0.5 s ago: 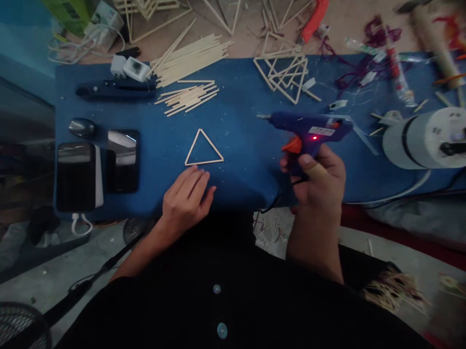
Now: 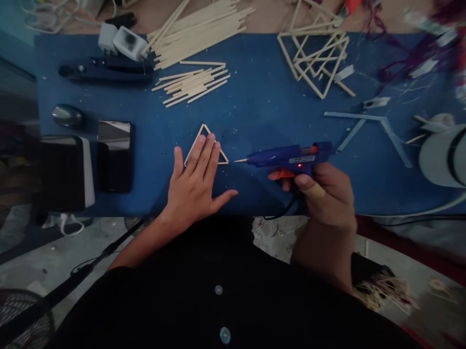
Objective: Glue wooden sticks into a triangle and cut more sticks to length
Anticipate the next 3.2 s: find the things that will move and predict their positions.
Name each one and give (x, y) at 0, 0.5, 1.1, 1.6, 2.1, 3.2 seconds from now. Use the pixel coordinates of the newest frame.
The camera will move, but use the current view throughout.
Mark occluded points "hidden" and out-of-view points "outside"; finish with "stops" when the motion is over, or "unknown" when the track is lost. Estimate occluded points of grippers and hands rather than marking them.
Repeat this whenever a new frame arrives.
blue hot glue gun: (293, 160) (287, 160) (280, 161) (279, 164) (280, 163) hidden

